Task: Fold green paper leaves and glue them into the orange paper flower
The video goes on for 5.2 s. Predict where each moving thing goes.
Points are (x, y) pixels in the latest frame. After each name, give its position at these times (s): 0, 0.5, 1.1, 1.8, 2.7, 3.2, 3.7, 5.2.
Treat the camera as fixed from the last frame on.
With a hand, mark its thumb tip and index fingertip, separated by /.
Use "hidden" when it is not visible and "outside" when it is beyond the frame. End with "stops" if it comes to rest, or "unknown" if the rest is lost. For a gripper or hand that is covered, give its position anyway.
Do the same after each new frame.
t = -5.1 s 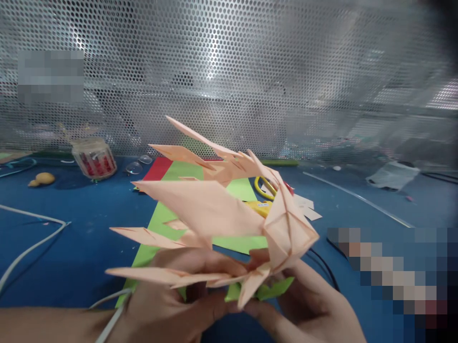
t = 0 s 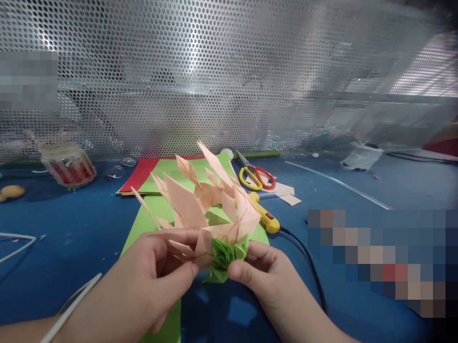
orange paper flower crown: (202, 212) (202, 212) (205, 212) (205, 209) (213, 210) (220, 210) (210, 204) (181, 181)
folded green paper leaves: (228, 254) (227, 254) (222, 264) (220, 261) (205, 293) (204, 306) (203, 278) (176, 201)
left hand: (208, 263)/(212, 252) (209, 262)/(210, 255) (210, 252)/(205, 262) (213, 259)/(208, 258) (214, 301)/(214, 282) (214, 297)/(217, 286) (216, 271)/(214, 265) (160, 187)/(170, 187)
right hand: (220, 274)/(208, 242) (219, 272)/(206, 241) (204, 291)/(199, 257) (207, 292)/(206, 253) (204, 315)/(216, 277) (201, 342)/(192, 281) (207, 300)/(207, 260) (243, 222)/(240, 210)

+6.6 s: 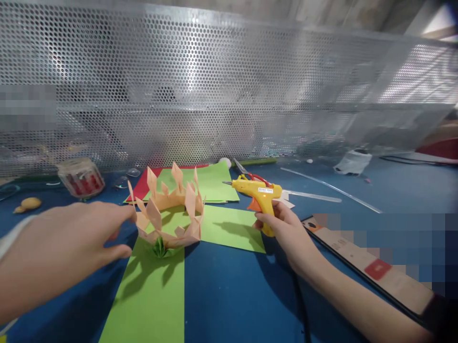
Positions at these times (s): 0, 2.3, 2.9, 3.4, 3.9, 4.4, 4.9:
orange paper flower crown: (170, 214) hidden hidden (185, 210) (190, 197) (188, 201) (187, 199)
folded green paper leaves: (160, 248) hidden hidden (191, 245) (191, 238) stops
yellow hot glue gun: (260, 195) (265, 205) (261, 209) (280, 210) (273, 236) (257, 246) (249, 247)
right hand: (251, 205)/(251, 202) (246, 214)/(249, 213) (244, 220)/(248, 219) (253, 216)/(260, 232) (254, 239)/(259, 241) (246, 240)/(245, 242) (243, 242)/(242, 244)

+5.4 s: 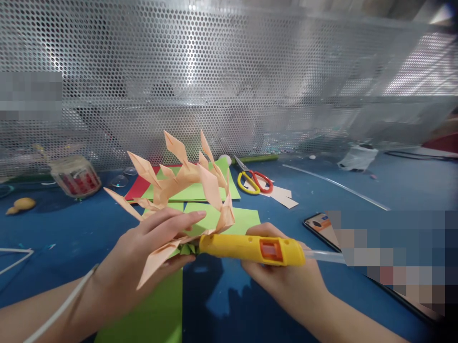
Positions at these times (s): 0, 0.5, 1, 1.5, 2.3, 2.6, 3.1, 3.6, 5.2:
orange paper flower crown: (186, 202) (184, 203) (185, 201) (185, 201) (179, 202) (178, 203) (173, 206) (178, 212) hidden
yellow hot glue gun: (255, 250) (256, 248) (258, 248) (259, 249) (257, 246) (253, 244) (252, 223) (255, 207) (249, 199)
left hand: (190, 242)/(203, 217) (184, 240)/(205, 220) (175, 244)/(206, 220) (176, 246)/(206, 218) (190, 241)/(179, 244) (184, 238)/(173, 238) (185, 239)/(168, 235) (183, 249)/(168, 243) unknown
right hand: (249, 248)/(244, 247) (249, 248)/(244, 246) (250, 247)/(245, 246) (249, 247)/(245, 247) (248, 245)/(249, 247) (249, 243)/(248, 246) (251, 237)/(261, 245) (250, 211)/(253, 204) (247, 214)/(247, 204)

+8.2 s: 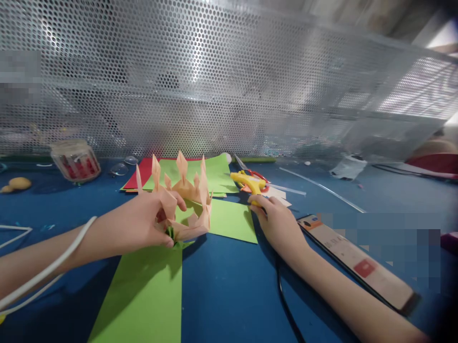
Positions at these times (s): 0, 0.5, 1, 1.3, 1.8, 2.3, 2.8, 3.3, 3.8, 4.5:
orange paper flower crown: (176, 202) (175, 199) (171, 186) (168, 184) (163, 168) (172, 197) (168, 197) (168, 197) (158, 191) (191, 198)
folded green paper leaves: (175, 237) (168, 234) (167, 210) (168, 203) (170, 197) (163, 228) (157, 226) (151, 224) hidden hidden
small green paper sheet: (220, 220) (220, 220) (220, 220) (210, 220) (191, 275) (196, 279) (204, 279) (206, 277) (206, 277) (207, 272)
left hand: (173, 241)/(162, 235) (178, 220)/(162, 235) (177, 177)/(165, 145) (175, 169)/(159, 134) (171, 167)/(146, 108) (177, 204)/(175, 154) unknown
right hand: (247, 209)/(249, 200) (228, 225)/(230, 197) (222, 237)/(223, 213) (223, 241)/(222, 235) (237, 267)/(226, 284) (252, 294)/(252, 302) outside/(194, 256) outside/(196, 263) (207, 328)/(197, 260) (212, 297)/(201, 276)

